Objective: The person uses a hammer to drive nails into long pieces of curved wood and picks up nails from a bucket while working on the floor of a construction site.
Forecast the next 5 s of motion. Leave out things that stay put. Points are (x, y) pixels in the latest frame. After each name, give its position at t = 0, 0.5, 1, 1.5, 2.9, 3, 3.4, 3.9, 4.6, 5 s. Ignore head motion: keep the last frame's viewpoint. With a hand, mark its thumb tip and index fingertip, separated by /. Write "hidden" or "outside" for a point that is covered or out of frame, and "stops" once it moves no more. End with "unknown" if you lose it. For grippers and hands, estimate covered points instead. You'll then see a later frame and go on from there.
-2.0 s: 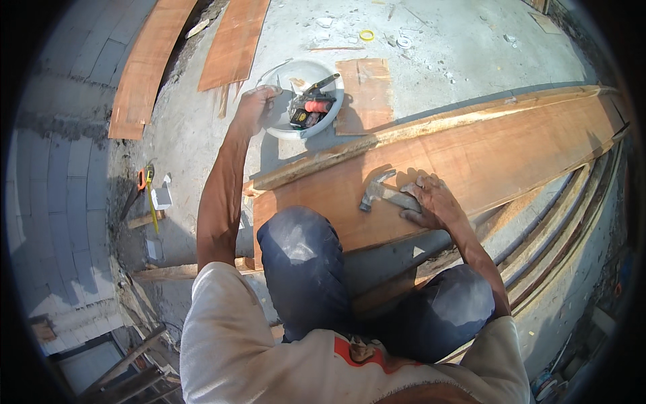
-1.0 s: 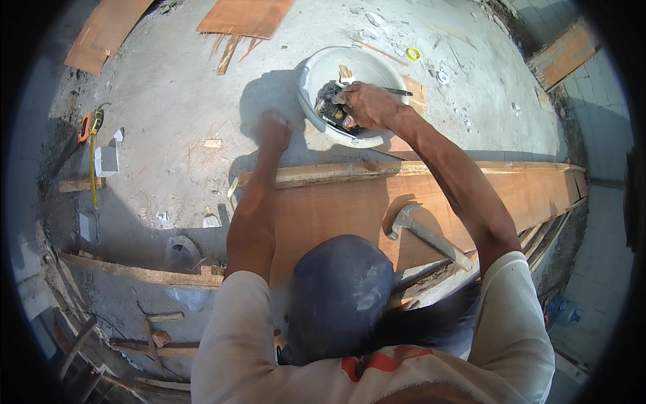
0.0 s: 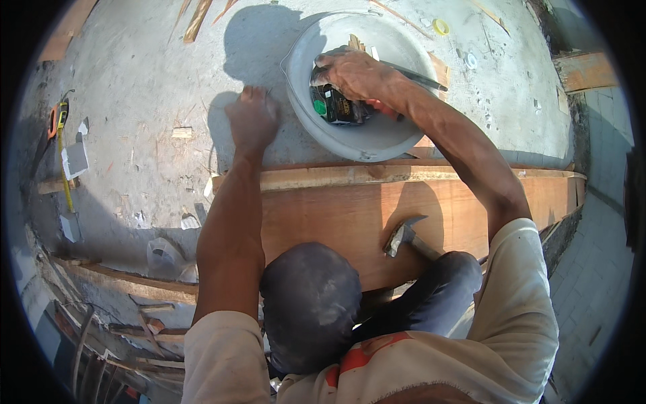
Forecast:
handful of nails: hidden hidden hidden hidden (337, 65) (344, 65) (367, 59) hidden hidden (336, 50)
white plastic bucket: (361, 88) (361, 88) (361, 88) (361, 88) (361, 88) (361, 88) (361, 88) (361, 88) (370, 76) (368, 77)
right hand: (341, 81)/(319, 82) (339, 84)/(328, 82) (336, 89)/(334, 87) (323, 81)/(324, 79) (328, 61)/(327, 64) (341, 51)/(335, 57) (361, 42)/(349, 39) (333, 77)/(328, 75) (333, 73)/(336, 66) (332, 59)/(339, 60)

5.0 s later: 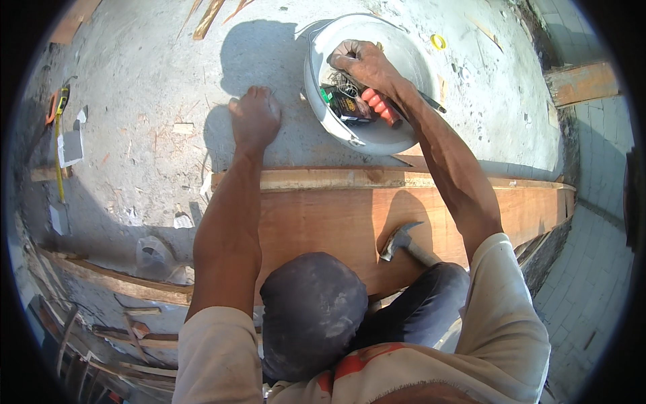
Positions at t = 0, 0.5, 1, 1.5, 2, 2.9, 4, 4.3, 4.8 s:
handful of nails: (346, 59) (371, 61) (369, 61) (367, 61) (364, 60) hidden hidden hidden (368, 49)
right hand: (343, 66)/(348, 69) (363, 48)/(352, 49) (346, 76)/(345, 74) (347, 77)/(345, 73) (360, 52)/(354, 56) (344, 80)/(343, 79) (341, 74)/(342, 73) (340, 77)/(342, 73) (375, 43)/(370, 46)

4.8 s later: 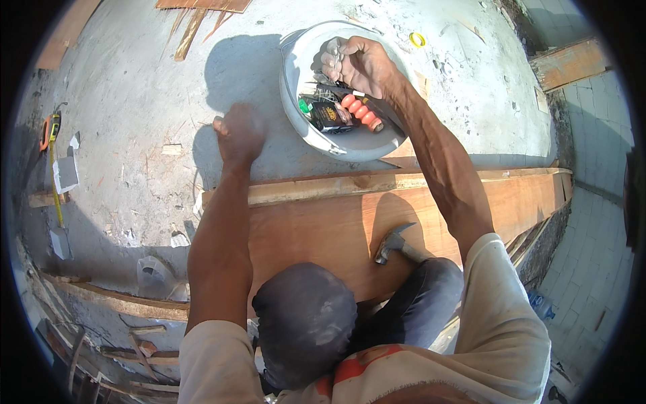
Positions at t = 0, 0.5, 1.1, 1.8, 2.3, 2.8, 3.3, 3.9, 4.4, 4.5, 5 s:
handful of nails: (336, 57) hidden hidden hidden hidden hidden hidden hidden hidden hidden (326, 67)
black cigarette pack: (331, 116) (330, 114) (333, 77) (347, 65) stops
left hand: (256, 114)/(252, 114) (254, 113)/(253, 112) (249, 113)/(247, 111) (252, 112)/(249, 112) (252, 112)/(250, 109) (253, 112)/(252, 111) (251, 113)/(250, 111) (254, 113)/(252, 108) (253, 113)/(251, 112) (254, 113)/(252, 112) (220, 112)/(220, 105)
right hand: (343, 49)/(338, 53) (337, 119)/(329, 101) (345, 79)/(332, 61) (338, 120)/(331, 121) (319, 102)/(320, 100) (313, 103)/(313, 105) (313, 103)/(321, 105) (321, 105)/(325, 104) (321, 101)/(314, 99) (324, 101)/(317, 97) (339, 77)/(339, 86)

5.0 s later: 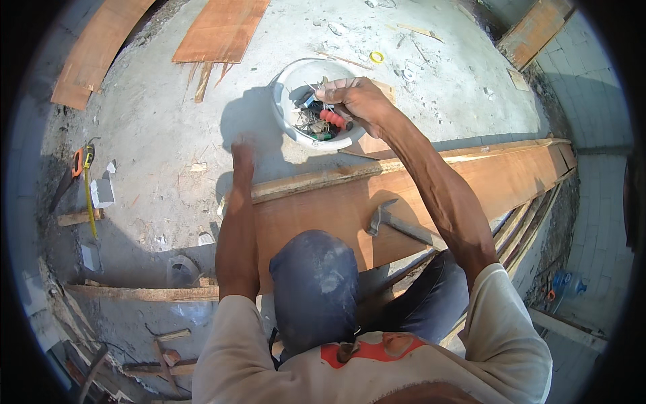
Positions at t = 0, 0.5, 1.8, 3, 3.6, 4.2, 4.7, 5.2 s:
claw hammer with wooden handle: (400, 225) (400, 225) (400, 225) (400, 225) (400, 225) (400, 225) (400, 225) (414, 223)
handful of nails: (325, 93) (345, 114) (343, 139) (349, 157) (358, 159) (357, 162) (335, 183) (289, 237)
left hand: (264, 138)/(264, 133) (324, 127)/(335, 119) (335, 135)/(352, 125) (331, 138)/(349, 146) (334, 135)/(361, 139) (341, 141)/(360, 139) (328, 159)/(335, 167) (284, 212)/(296, 219)
right hand: (332, 97)/(335, 103) (347, 115)/(347, 119) (350, 139)/(348, 138) (355, 181)/(368, 176) (366, 170)/(372, 168) (368, 176)/(370, 172) (402, 187)/(404, 176) (431, 244)/(434, 229)

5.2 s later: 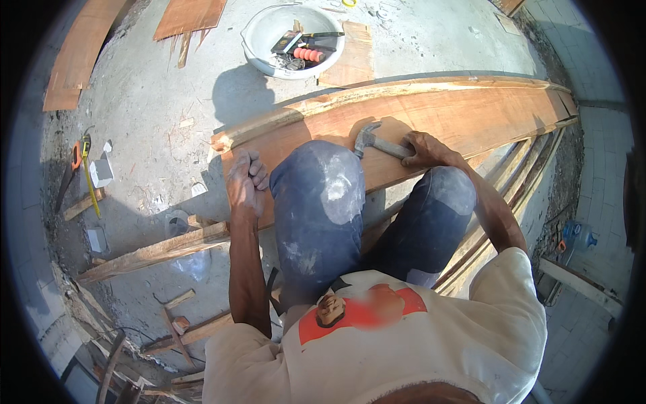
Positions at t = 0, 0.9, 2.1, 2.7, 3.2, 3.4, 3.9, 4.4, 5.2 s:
claw hammer with wooden handle: (384, 145) (541, 207) (561, 351) (615, 269) (621, 213) hidden hidden hidden hidden
handful of nails: (249, 174) hidden (625, 228) (625, 211) (625, 203) (627, 209) hidden hidden (624, 221)
left hand: (239, 149)/(253, 154) (423, 139)/(411, 176) (626, 222)/(620, 225) unknown
right hand: (406, 162)/(406, 147) (523, 242)/(523, 231) (556, 359)/(559, 352) (618, 269)/(615, 275) (619, 223)/(618, 226) (628, 211)/(626, 210) unknown

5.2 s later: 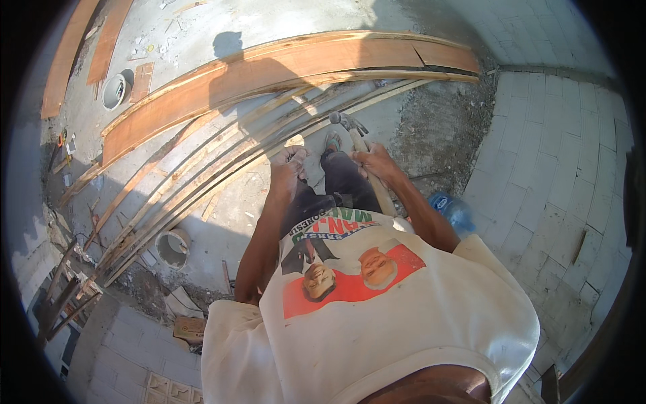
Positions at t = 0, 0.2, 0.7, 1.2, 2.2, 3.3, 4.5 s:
claw hammer with wooden handle: (357, 139) (383, 144) (400, 128) (385, 123) (343, 66) (346, 71) (386, 122)
handful of nails: (295, 162) (278, 167) (300, 161) hidden hidden hidden hidden
long wooden beam: (338, 78) (338, 78) (338, 78) (338, 78) (338, 78) (338, 78) (371, 77)
left hand: (302, 149)/(305, 153) (282, 154)/(285, 158) (301, 147)/(303, 149) (321, 66)/(320, 68) (316, 70)/(314, 70) (315, 69)/(313, 69) (341, 44)/(333, 48)
right hand: (352, 154)/(353, 156) (378, 151)/(380, 153) (398, 134)/(398, 135) (389, 134)/(391, 125) (350, 76)/(347, 64) (352, 82)/(350, 72) (389, 77)/(383, 74)

